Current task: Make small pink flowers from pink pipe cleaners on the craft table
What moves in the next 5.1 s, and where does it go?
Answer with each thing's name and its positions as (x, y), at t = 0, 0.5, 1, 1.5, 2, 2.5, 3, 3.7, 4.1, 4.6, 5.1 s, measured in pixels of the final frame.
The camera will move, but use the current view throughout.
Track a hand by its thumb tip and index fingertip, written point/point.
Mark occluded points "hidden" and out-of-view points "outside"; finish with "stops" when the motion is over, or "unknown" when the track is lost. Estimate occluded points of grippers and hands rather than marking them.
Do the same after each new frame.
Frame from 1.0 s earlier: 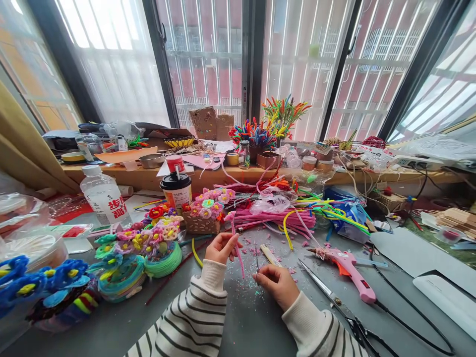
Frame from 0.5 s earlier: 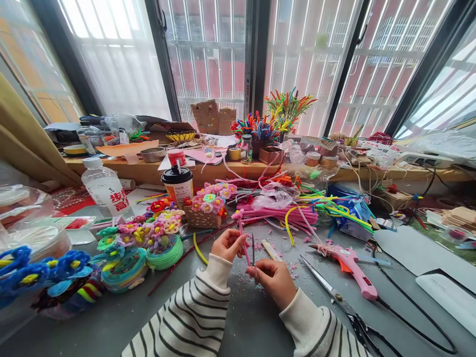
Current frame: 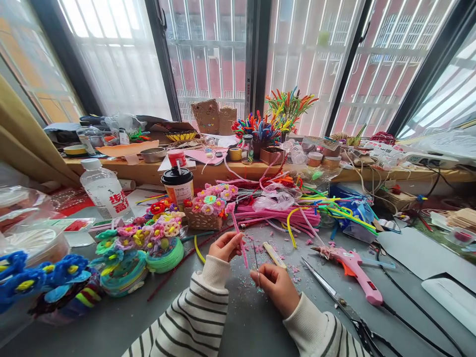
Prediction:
pink pipe cleaner flower with stem: (239, 236) (238, 235) (236, 236) (237, 236) (240, 237) (251, 245) (253, 245) (247, 233) stops
small metal scissors: (257, 266) (249, 283) (252, 281) (250, 285) (255, 275) (264, 266) (270, 262) (262, 264) (251, 286) (250, 284) (251, 280)
left hand: (242, 237)/(241, 236) (241, 235)/(240, 234) (239, 234)/(237, 233) (241, 235)/(239, 235) (244, 238)/(242, 237) (257, 250)/(254, 251) (261, 257)/(258, 252) (251, 243)/(253, 238) (247, 241)/(250, 236) stops
right hand: (252, 272)/(259, 286) (247, 300)/(251, 307) (244, 295)/(262, 303) (245, 302)/(258, 311) (249, 290)/(261, 301) (254, 276)/(257, 278) (258, 270)/(262, 274) (257, 273)/(257, 289) (250, 306)/(250, 311) (248, 303)/(250, 311) (248, 296)/(250, 307)

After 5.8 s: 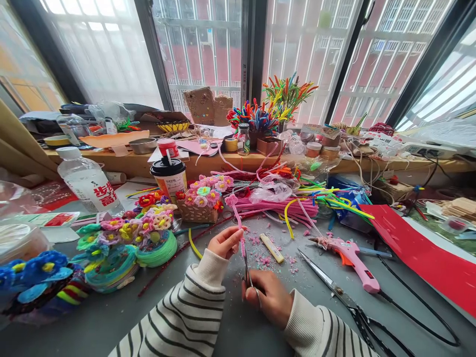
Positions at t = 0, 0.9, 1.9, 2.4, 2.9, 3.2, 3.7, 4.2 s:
right hand: (249, 290)/(245, 302) (240, 282)/(258, 296) (245, 279)/(256, 296) (246, 279)/(259, 296) (252, 285)/(249, 305) (250, 287)/(251, 305) (247, 281)/(256, 299) (247, 285)/(252, 302)

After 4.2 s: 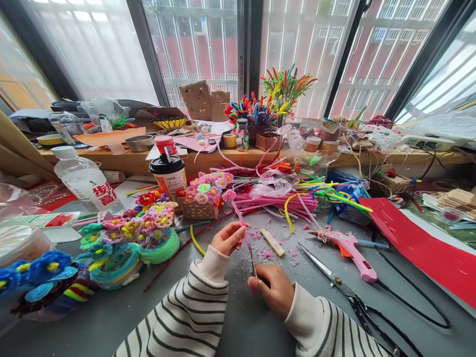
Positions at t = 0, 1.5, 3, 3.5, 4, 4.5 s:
left hand: (246, 230)/(247, 227) (241, 228)/(244, 230) (247, 232)/(248, 237) stops

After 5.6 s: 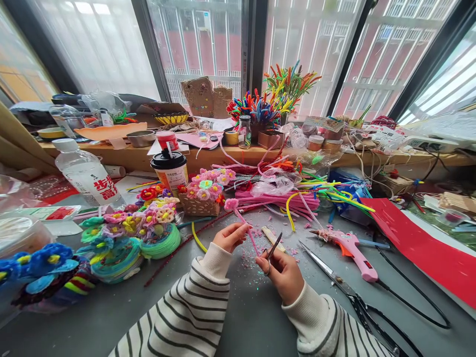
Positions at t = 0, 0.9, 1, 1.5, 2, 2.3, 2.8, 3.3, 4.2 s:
small metal scissors: (270, 254) (253, 274) (254, 275) (256, 265) (256, 267) (255, 274) (258, 270) stops
left hand: (249, 228)/(250, 227) (248, 228)/(248, 230) (249, 229)/(248, 231) (244, 225)/(244, 225) (241, 224)/(241, 224) (244, 226)/(245, 229) stops
right hand: (257, 261)/(260, 266) (254, 290)/(251, 301) (255, 288)/(252, 301) (252, 275)/(259, 294) (257, 278)/(259, 296) (261, 284)/(253, 302) (252, 279)/(260, 295) (253, 282)/(257, 301) (250, 272)/(262, 287)

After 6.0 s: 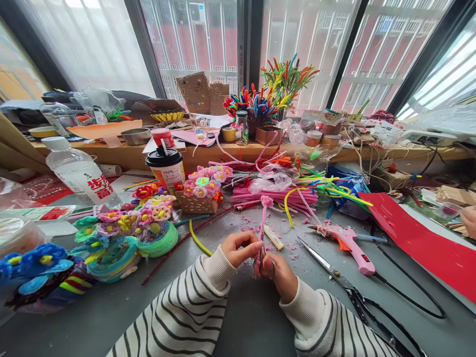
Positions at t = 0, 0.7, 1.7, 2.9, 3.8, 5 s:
right hand: (267, 258)/(257, 278) (264, 257)/(260, 274) (270, 251)/(263, 274) (266, 254)/(257, 278) (270, 251)/(258, 277) (271, 248)/(259, 272)

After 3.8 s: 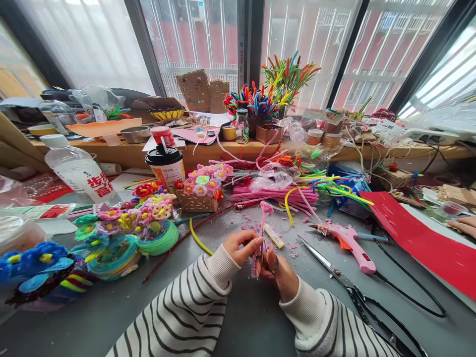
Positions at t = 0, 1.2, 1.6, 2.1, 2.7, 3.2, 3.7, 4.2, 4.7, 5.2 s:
left hand: (262, 239)/(257, 251) (260, 235)/(258, 246) (263, 242)/(258, 253) (261, 237)/(257, 250) (264, 243)/(259, 257) (263, 242)/(260, 255) (265, 245)/(261, 261) (265, 244)/(258, 256) stops
right hand: (270, 250)/(258, 276) (272, 247)/(259, 271) (266, 254)/(256, 277) (259, 254)/(261, 271) (270, 252)/(259, 272) (264, 256)/(261, 272) (269, 254)/(260, 271) (260, 256)/(260, 272) stops

